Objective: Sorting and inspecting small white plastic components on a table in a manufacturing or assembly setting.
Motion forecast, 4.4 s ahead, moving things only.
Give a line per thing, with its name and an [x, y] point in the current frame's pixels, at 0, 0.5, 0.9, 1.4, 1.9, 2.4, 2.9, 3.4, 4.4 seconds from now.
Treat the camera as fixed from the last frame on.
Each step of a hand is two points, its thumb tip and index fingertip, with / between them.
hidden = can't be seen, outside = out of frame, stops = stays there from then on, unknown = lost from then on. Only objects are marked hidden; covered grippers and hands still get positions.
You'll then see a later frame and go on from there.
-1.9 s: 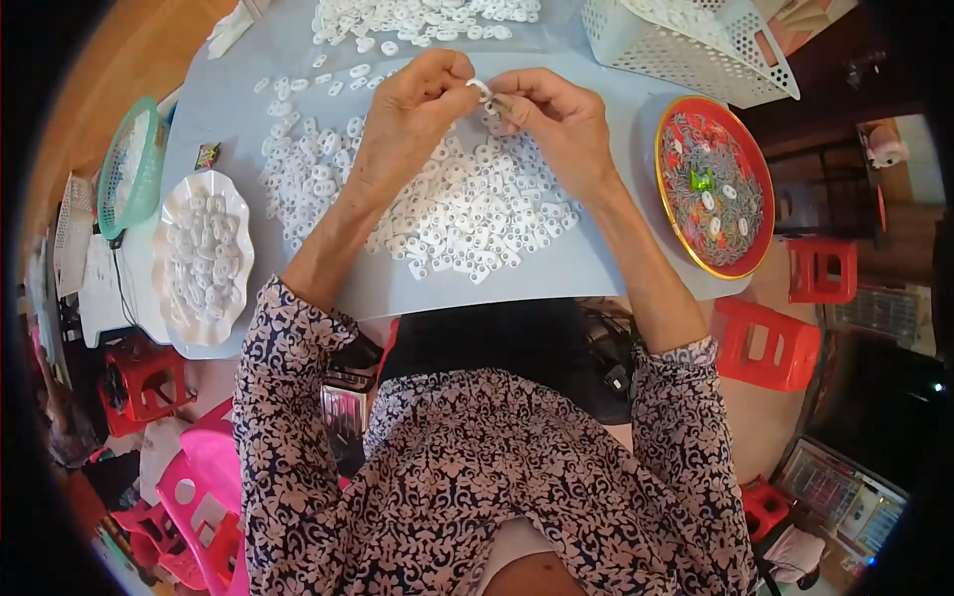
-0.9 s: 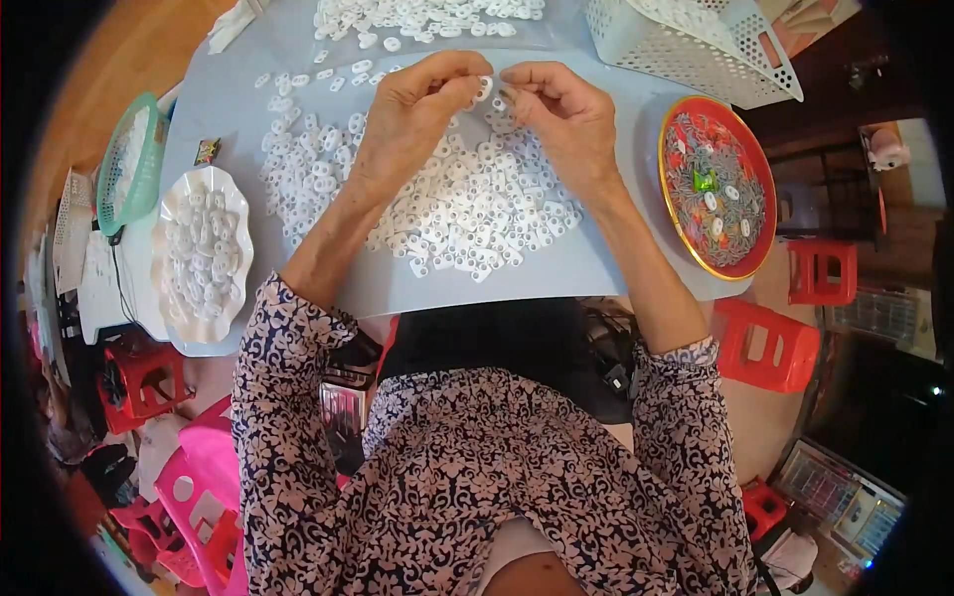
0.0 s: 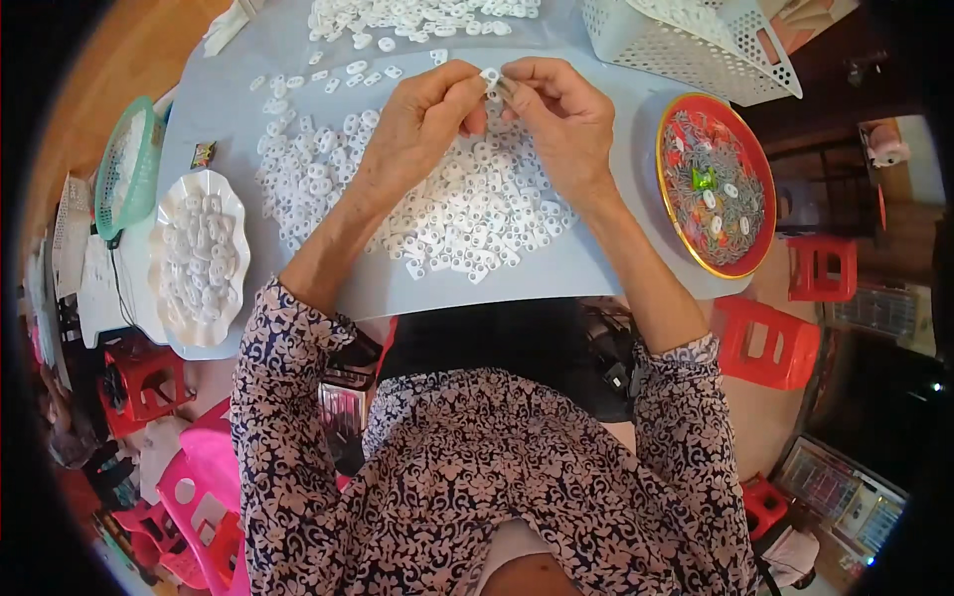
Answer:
white oval plastic cap: [489, 77] [489, 78] [490, 77] [483, 81] [491, 98] [498, 99] [490, 102] [498, 98] hidden
left hand: [479, 82]/[489, 103] [480, 81]/[489, 109] [477, 83]/[489, 105] [465, 79]/[468, 111] [475, 92]/[481, 114] [479, 90]/[477, 117] [472, 90]/[471, 122] [475, 89]/[479, 117] [378, 43]/[401, 46]
right hand: [510, 88]/[502, 73] [511, 88]/[506, 72] [509, 85]/[509, 72] [507, 92]/[506, 64] [485, 124]/[487, 85] [486, 114]/[495, 88] [484, 117]/[490, 93] [489, 115]/[490, 97] [617, 11]/[621, 3]

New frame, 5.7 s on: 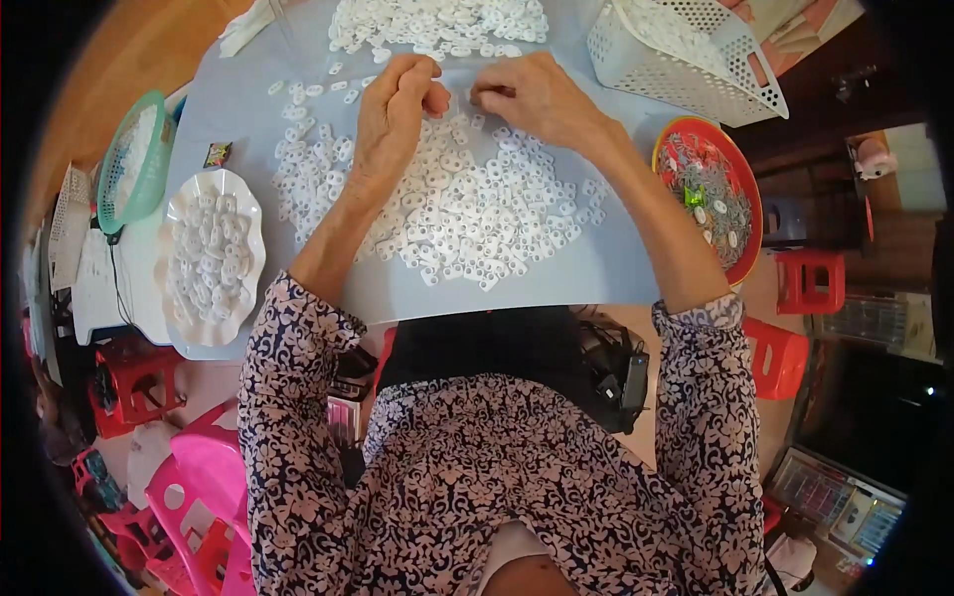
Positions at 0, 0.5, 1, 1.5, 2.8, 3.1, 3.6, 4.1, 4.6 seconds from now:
white plastic plate with holes: hidden hidden [476, 89] [455, 95] [470, 102] [469, 101] [470, 101] stops
left hand: [419, 66]/[439, 77] [438, 72]/[451, 84] [467, 97]/[473, 108] [465, 98]/[470, 108] [466, 110]/[470, 116] stops
right hand: [486, 94]/[489, 93] [490, 122]/[489, 115] [489, 92]/[486, 84] [486, 95]/[480, 100] [686, 159]/[689, 157] [680, 147]/[683, 146] [686, 145]/[684, 140] [688, 145]/[688, 139] [677, 145]/[684, 142]

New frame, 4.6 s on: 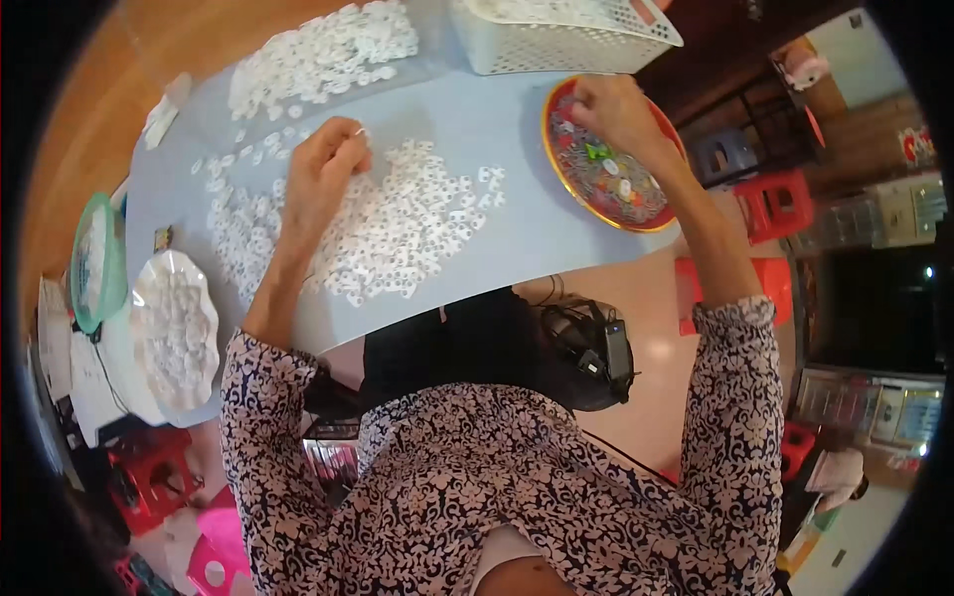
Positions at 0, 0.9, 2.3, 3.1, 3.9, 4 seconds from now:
left hand: [351, 143]/[358, 141] [369, 136]/[375, 145] [366, 137]/[380, 142] stops
right hand: [572, 105]/[578, 101] [390, 123]/[382, 106] [392, 123]/[383, 117] [391, 123]/[388, 107] [393, 122]/[387, 121] [393, 122]/[387, 123]

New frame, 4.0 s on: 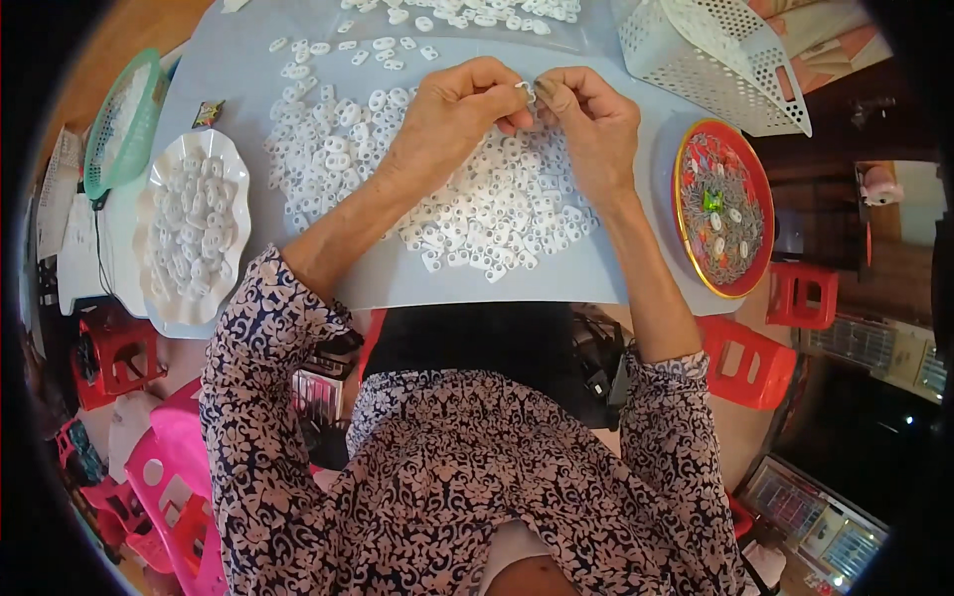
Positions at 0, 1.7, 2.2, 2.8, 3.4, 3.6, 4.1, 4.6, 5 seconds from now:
left hand: [517, 94]/[528, 103] [526, 108]/[529, 122] [521, 102]/[531, 112] [520, 101]/[527, 111] [521, 102]/[528, 112] [523, 99]/[530, 109] [518, 100]/[526, 107] [519, 92]/[532, 97] [520, 100]/[532, 105]

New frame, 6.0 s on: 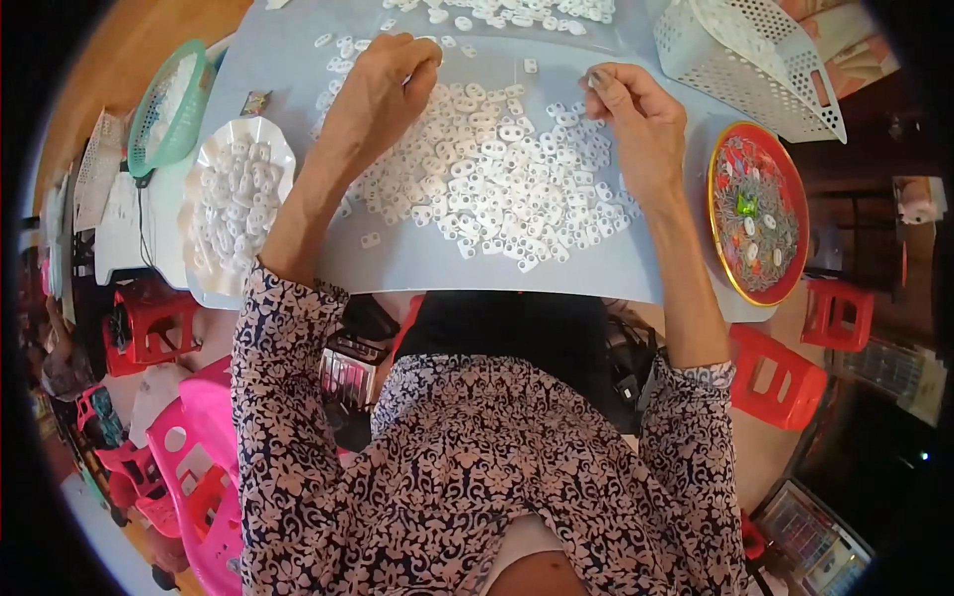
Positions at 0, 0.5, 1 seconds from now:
white plastic plate with holes: [593, 80] [563, 90] [567, 91]
left hand: [425, 68]/[430, 61] [471, 95]/[475, 89] [508, 110]/[508, 100]
right hand: [594, 77]/[585, 76] [577, 86]/[565, 85] [574, 88]/[564, 90]

